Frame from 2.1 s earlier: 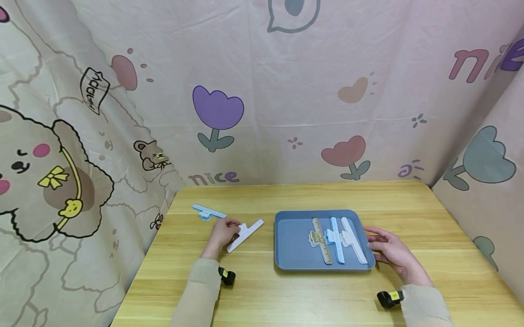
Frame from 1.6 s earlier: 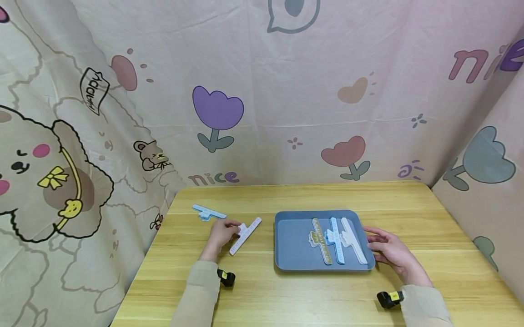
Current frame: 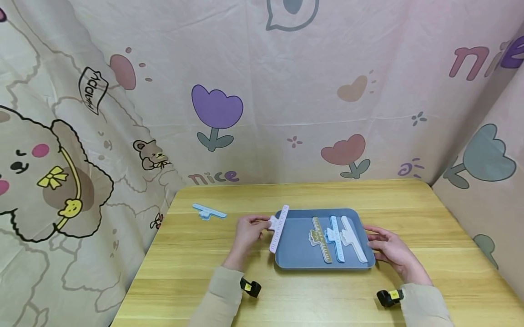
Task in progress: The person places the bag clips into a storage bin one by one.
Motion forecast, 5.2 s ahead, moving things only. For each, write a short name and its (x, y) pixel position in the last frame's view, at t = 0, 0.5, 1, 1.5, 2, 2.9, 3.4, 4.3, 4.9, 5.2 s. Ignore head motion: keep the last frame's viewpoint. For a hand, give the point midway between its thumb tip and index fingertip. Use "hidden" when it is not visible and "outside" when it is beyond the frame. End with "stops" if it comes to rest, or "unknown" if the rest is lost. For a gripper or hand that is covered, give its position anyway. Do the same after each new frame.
pale purple bag clip: (278, 228) (293, 228) (300, 231) (306, 232) (303, 239) stops
left hand: (265, 223) (282, 225) (289, 227) (294, 229) (294, 235) (284, 230) (257, 224) (206, 221) (195, 217) (196, 217)

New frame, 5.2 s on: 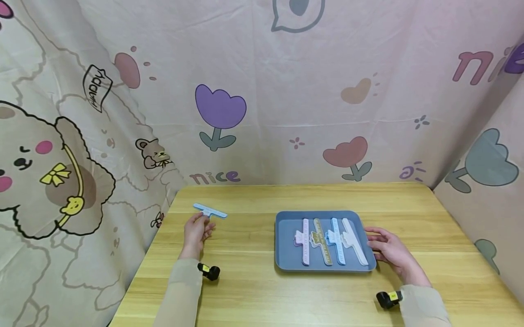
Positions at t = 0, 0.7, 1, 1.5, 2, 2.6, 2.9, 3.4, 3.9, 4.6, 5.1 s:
light blue bag clip: (209, 212) (209, 212) (208, 216) (207, 220) (211, 220) (228, 212) (238, 213) (258, 216) (268, 225) (263, 232) (267, 235)
left hand: (197, 216) (199, 218) (197, 221) (193, 223) (197, 222) (214, 214) (225, 214) (243, 216) (254, 224) (251, 228) (256, 232)

